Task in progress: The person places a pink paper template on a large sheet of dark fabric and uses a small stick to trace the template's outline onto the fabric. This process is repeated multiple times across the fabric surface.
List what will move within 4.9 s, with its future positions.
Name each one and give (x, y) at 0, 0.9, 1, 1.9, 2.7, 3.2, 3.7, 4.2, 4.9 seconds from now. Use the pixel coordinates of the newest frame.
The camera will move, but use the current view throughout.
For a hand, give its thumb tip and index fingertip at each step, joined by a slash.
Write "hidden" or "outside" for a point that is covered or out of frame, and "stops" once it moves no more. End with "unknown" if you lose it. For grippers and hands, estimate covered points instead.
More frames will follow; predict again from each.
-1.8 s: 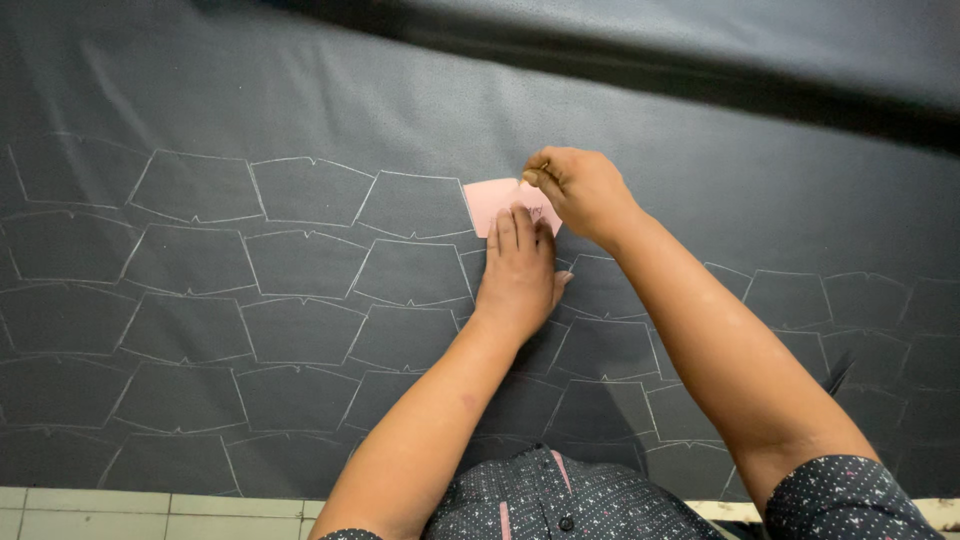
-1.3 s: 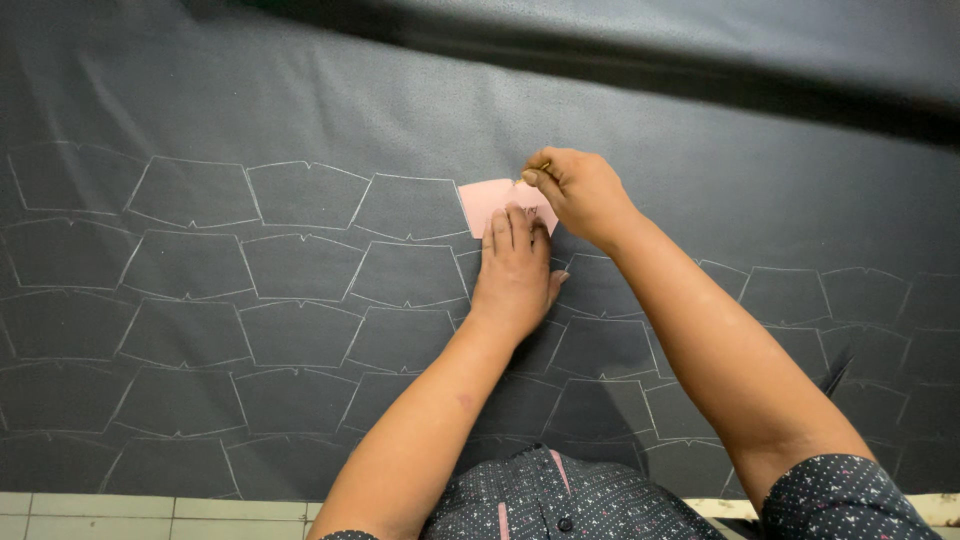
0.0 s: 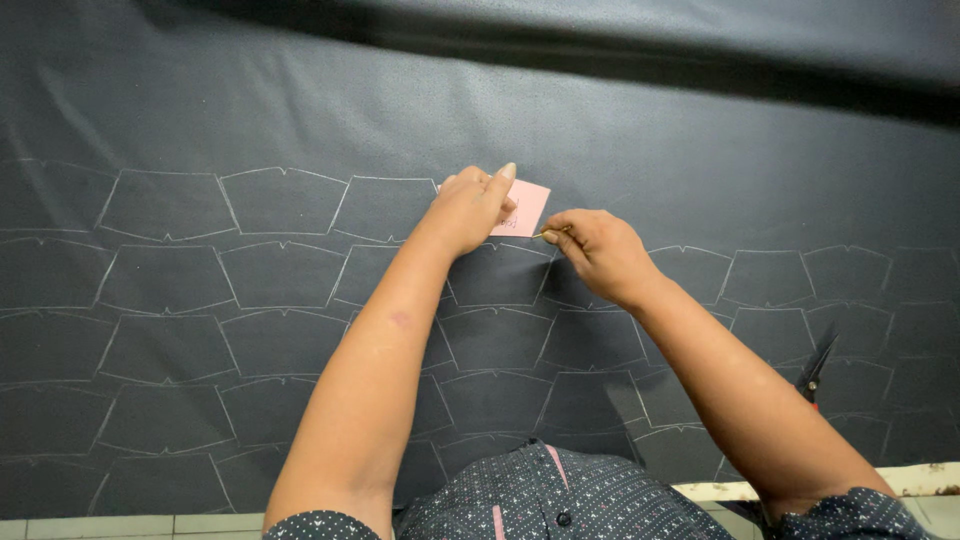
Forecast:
pink paper template: (501, 207) (492, 204) (497, 213) (597, 212) (595, 212) (595, 210) (591, 208) (563, 214) (568, 207)
thin yellow marking stick: (554, 229) (587, 207) (600, 208) (665, 216) (660, 227) (661, 228) (658, 214) (572, 192) (579, 164)
left hand: (509, 169)/(499, 205) (483, 232)/(477, 170) (489, 220)/(475, 179) (548, 236)/(544, 227) (547, 231)/(543, 224) (547, 230)/(545, 223) (595, 256)/(598, 236) (604, 280)/(610, 237) (605, 273)/(602, 236)
right hand: (546, 236)/(548, 233) (577, 210)/(564, 210) (596, 210)/(581, 208) (638, 221)/(639, 211) (634, 234)/(639, 211) (634, 231)/(638, 211) (645, 218)/(648, 211) (570, 190)/(567, 193) (567, 164)/(570, 162)

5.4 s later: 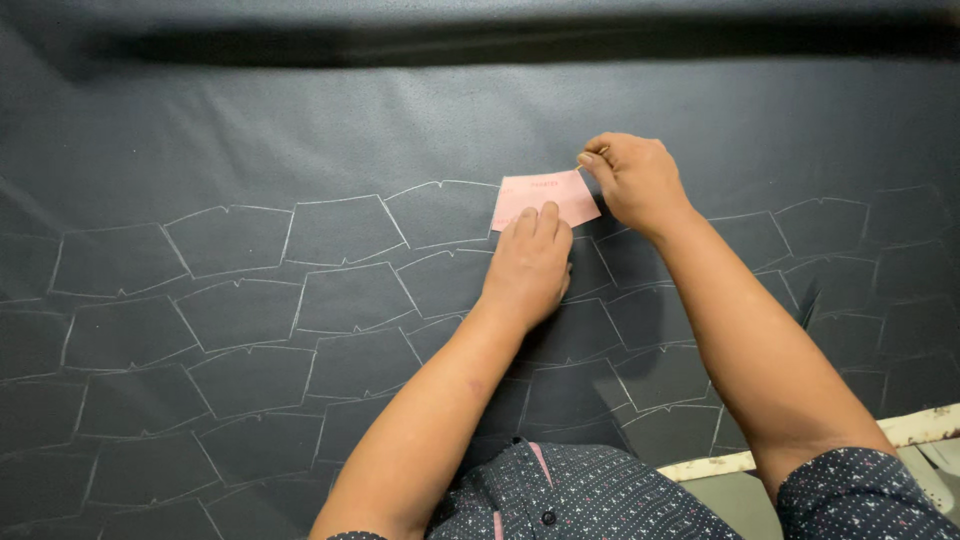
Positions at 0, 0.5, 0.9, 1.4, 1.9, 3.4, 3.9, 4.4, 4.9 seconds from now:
pink paper template: (545, 198) (551, 196) (559, 199) (559, 199) (556, 199) (746, 227) (746, 230) (728, 198) (669, 191)
thin yellow marking stick: (590, 158) (616, 194) (620, 211) (577, 228) (570, 230) hidden hidden hidden (723, 178)
left hand: (565, 268)/(562, 230) (566, 217)/(556, 221) (558, 184)/(548, 211) (555, 173)/(546, 213) (548, 166)/(545, 207) (597, 322)/(583, 266) (608, 325)/(593, 263) (612, 316)/(595, 262) (629, 224)/(612, 185)
right hand: (580, 155)/(582, 155) (609, 189)/(608, 190) (612, 210)/(611, 210) (568, 231)/(570, 226) (559, 235)/(562, 229) (759, 246)/(788, 233) (756, 252)/(785, 232) (763, 214)/(767, 212) (706, 214)/(713, 158)

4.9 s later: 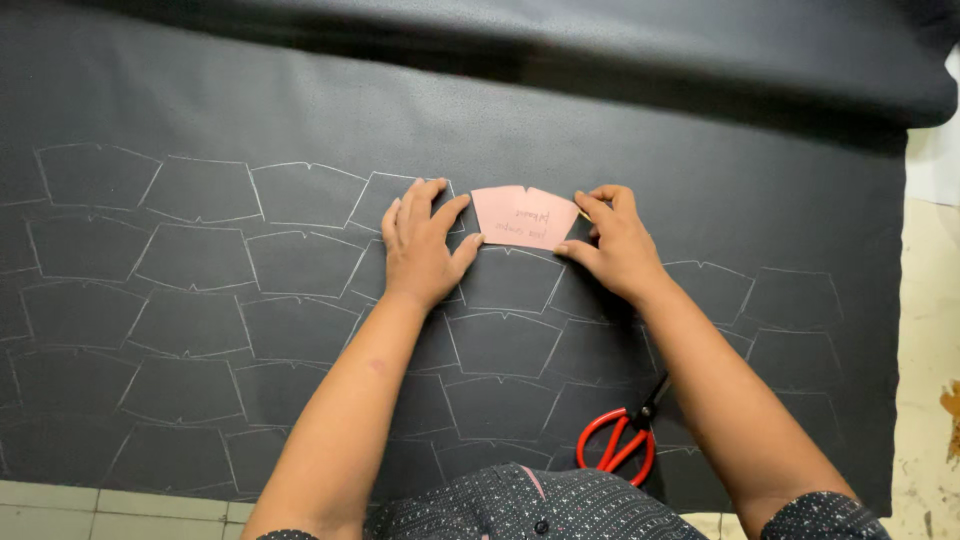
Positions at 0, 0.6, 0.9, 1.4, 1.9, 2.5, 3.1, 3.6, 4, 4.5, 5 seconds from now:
pink paper template: (523, 218) (511, 209) (510, 211) (508, 212) (508, 213) (471, 213) (470, 214) (488, 207) (498, 207) (500, 207) (517, 208)
thin yellow marking stick: (583, 216) (578, 202) (578, 205) (576, 207) (575, 210) (480, 204) (458, 174) (494, 168) (520, 176) (540, 174) (583, 195)
left hand: (477, 241)/(462, 198) (463, 234)/(454, 186) (453, 228)/(452, 187) (464, 233)/(452, 188) (469, 238)/(473, 206) (533, 261)/(527, 223) (530, 259)/(527, 229) (530, 257)/(524, 222) (528, 258)/(524, 220) (525, 264)/(534, 221) (533, 214)/(528, 219)
right hand: (560, 249)/(578, 194) (545, 239)/(572, 194) (545, 242)/(570, 199) (544, 243)/(570, 200) (545, 244)/(569, 203) (475, 200)/(477, 200) (446, 180)/(451, 177) (484, 173)/(489, 169) (516, 180)/(517, 179) (533, 180)/(533, 177) (571, 194)/(572, 193)

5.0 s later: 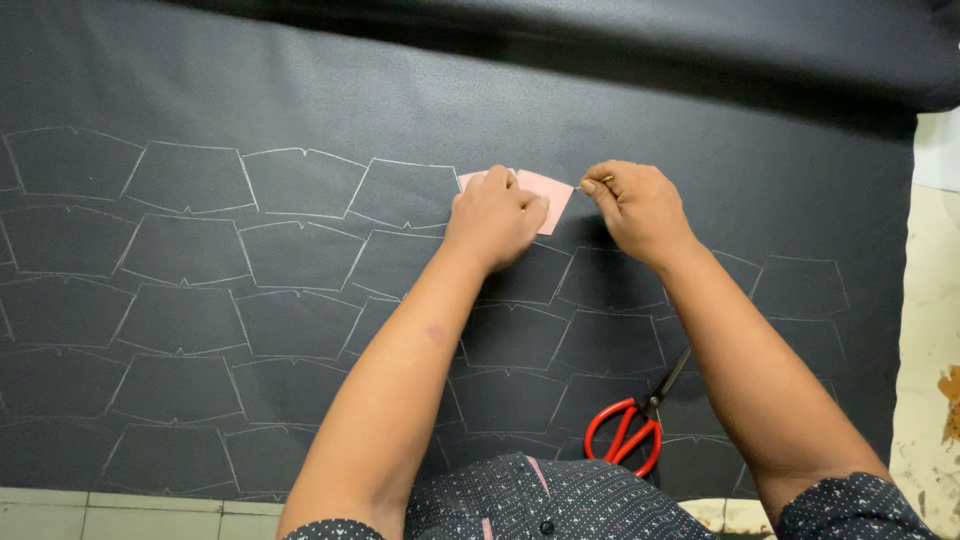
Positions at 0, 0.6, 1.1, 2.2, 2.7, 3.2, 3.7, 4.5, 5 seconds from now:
pink paper template: (525, 197) (527, 202) (527, 202) (547, 216) (623, 214) (615, 215) stops
thin yellow marking stick: (595, 183) (573, 228) (570, 221) (649, 216) (706, 214) (682, 224) (690, 234) (685, 232) (635, 213)
left hand: (542, 203)/(537, 208) (518, 161)/(517, 204) (515, 161)/(518, 205) (523, 216)/(517, 192) (563, 238)/(559, 219) (563, 232)/(559, 226) (565, 230)/(561, 226) (564, 230)/(564, 225) (634, 294)/(627, 233)
right hand: (583, 182)/(583, 181) (565, 233)/(565, 226) (558, 226)/(561, 224) (645, 218)/(627, 211) (665, 224)/(675, 217) (657, 231)/(662, 215) (664, 238)/(669, 216) (662, 236)/(668, 217) (684, 179)/(669, 183)

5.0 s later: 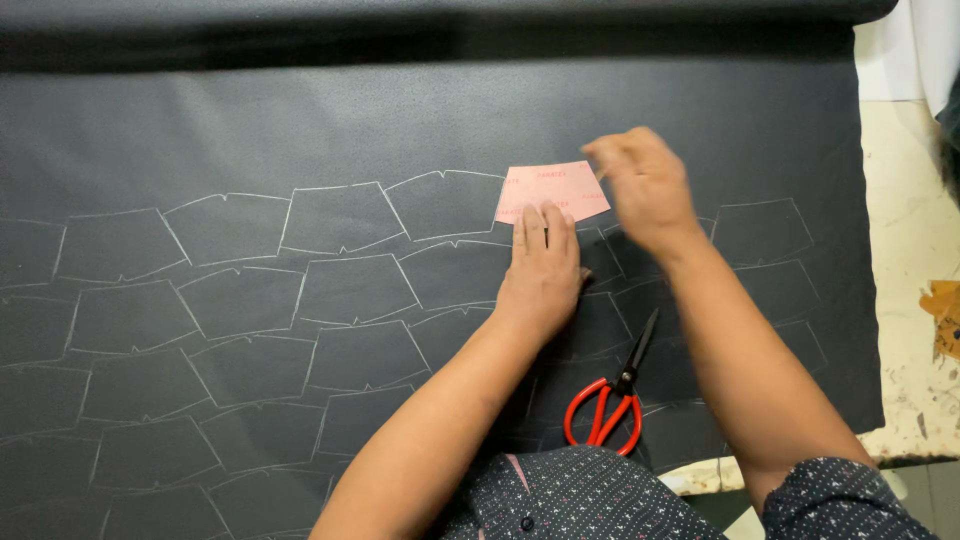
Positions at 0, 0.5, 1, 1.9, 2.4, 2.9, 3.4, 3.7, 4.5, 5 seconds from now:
pink paper template: (549, 192) (550, 187) (521, 194) (557, 190) (562, 188) (563, 189) (565, 188) (553, 192) (681, 173) (623, 188)
thin yellow marking stick: (567, 193) (503, 185) (525, 150) (636, 202) (589, 214) (577, 218) (532, 220) (609, 175) (752, 172) (711, 176)
left hand: (584, 274)/(564, 215) (586, 277)/(573, 219) (586, 274)/(563, 211) (572, 195)/(555, 211) (568, 161)/(552, 212) (562, 157)/(550, 216) (540, 146)/(551, 194) (525, 180)/(531, 197) (540, 190)/(537, 177) (552, 204)/(580, 164)
right hand: (602, 152)/(591, 157) (496, 186)/(499, 186) (512, 150)/(518, 152) (630, 197)/(628, 198) (579, 219)/(581, 216) (567, 223)/(567, 220) (525, 223)/(522, 218) (587, 188)/(606, 157) (722, 176)/(733, 161) (674, 185)/(688, 153)

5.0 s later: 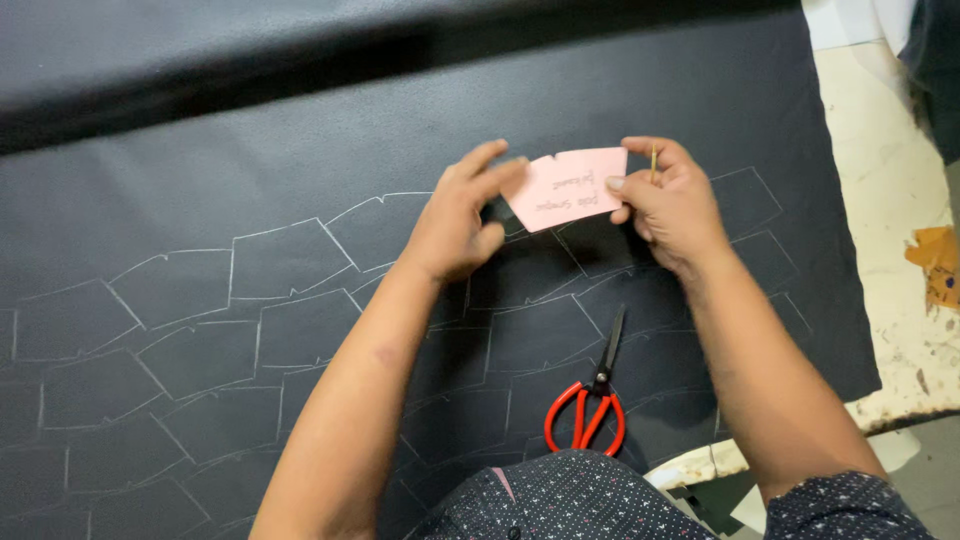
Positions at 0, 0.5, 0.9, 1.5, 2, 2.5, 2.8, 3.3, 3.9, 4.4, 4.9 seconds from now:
pink paper template: (566, 187) (493, 200) (502, 201) (502, 201) (500, 201) (499, 201) (499, 201) (567, 176) (597, 168) stops
thin yellow marking stick: (653, 164) (557, 164) (560, 162) (620, 157) (596, 181) (534, 234) (546, 228) (659, 151) (674, 129) (671, 135) (658, 151)
left hand: (491, 217)/(512, 172) (464, 214)/(449, 192) (471, 217)/(456, 181) (470, 216)/(456, 179) (470, 218)/(453, 186) (468, 218)/(450, 191) (466, 216)/(449, 189) (526, 207)/(526, 195) (547, 187)/(534, 158) (546, 181)/(535, 167) (550, 180)/(538, 168)
right hand: (614, 179)/(627, 142) (530, 183)/(543, 179) (537, 186)/(549, 184) (625, 138)/(600, 154) (581, 180)/(569, 180) (521, 238)/(516, 233) (533, 231)/(527, 230) (621, 172)/(633, 149) (638, 155)/(655, 130) (636, 158)/(653, 131) (640, 176)/(656, 131)

